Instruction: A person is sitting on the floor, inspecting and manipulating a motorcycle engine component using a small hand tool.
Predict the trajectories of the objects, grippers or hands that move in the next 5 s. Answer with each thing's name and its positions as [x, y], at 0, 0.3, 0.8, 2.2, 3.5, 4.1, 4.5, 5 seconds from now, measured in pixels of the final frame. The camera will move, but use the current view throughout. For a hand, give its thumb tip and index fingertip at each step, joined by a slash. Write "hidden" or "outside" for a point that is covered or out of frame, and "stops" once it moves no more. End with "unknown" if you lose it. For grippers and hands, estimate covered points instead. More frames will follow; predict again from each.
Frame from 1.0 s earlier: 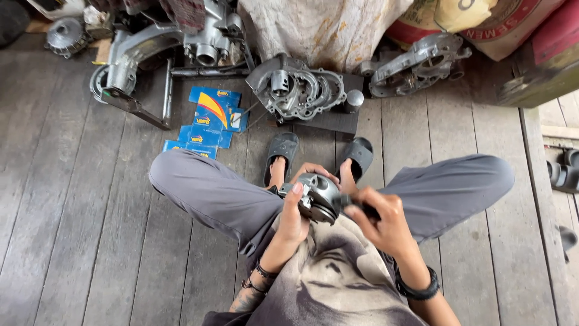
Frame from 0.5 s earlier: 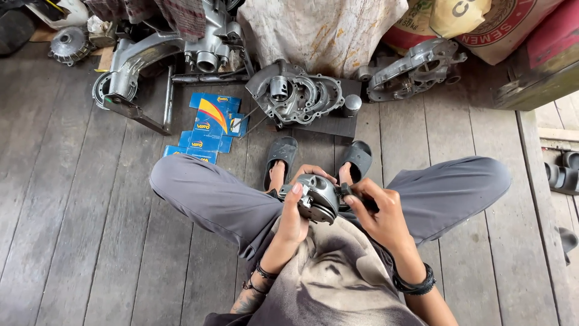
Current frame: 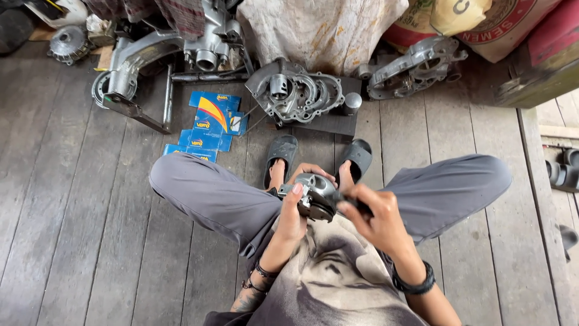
silver metal engine component with pulley: [315, 196] [313, 184] [315, 184] [310, 188] [298, 178] [302, 182] [298, 182] [296, 182]
small black hand brush: [353, 203] [351, 190] [352, 207] [353, 198] [347, 200] [347, 198] [345, 204] [343, 202]
left hand: [297, 182]/[322, 176] [296, 177]/[321, 166] [301, 187]/[326, 170] [287, 177]/[317, 169] [290, 168]/[292, 156] [267, 173]/[298, 160] [270, 172]/[295, 162] [270, 175]/[292, 165]
right hand: [339, 203]/[345, 201] [339, 189]/[342, 187] [335, 204]/[339, 203] [343, 197]/[346, 196] [333, 198]/[339, 200] stops

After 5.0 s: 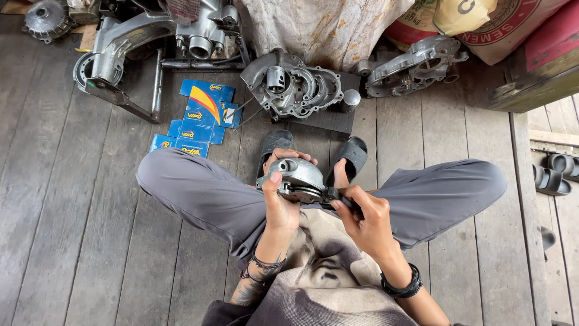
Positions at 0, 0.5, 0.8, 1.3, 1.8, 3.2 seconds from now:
silver metal engine component with pulley: [298, 179] [297, 180] [305, 186] [310, 191] [311, 198] [313, 199]
small black hand brush: [345, 201] [344, 204] [352, 199] [351, 207] [357, 218] [365, 209]
left hand: [272, 172]/[294, 161] [276, 174]/[294, 161] [294, 182]/[310, 167] [310, 209]/[319, 176] [312, 212]/[314, 177] [327, 230]/[323, 181]
right hand: [335, 197]/[339, 200] [332, 202]/[337, 204] [336, 194]/[341, 196] [334, 202]/[335, 195] [337, 204]/[338, 194] [345, 208]/[346, 199]

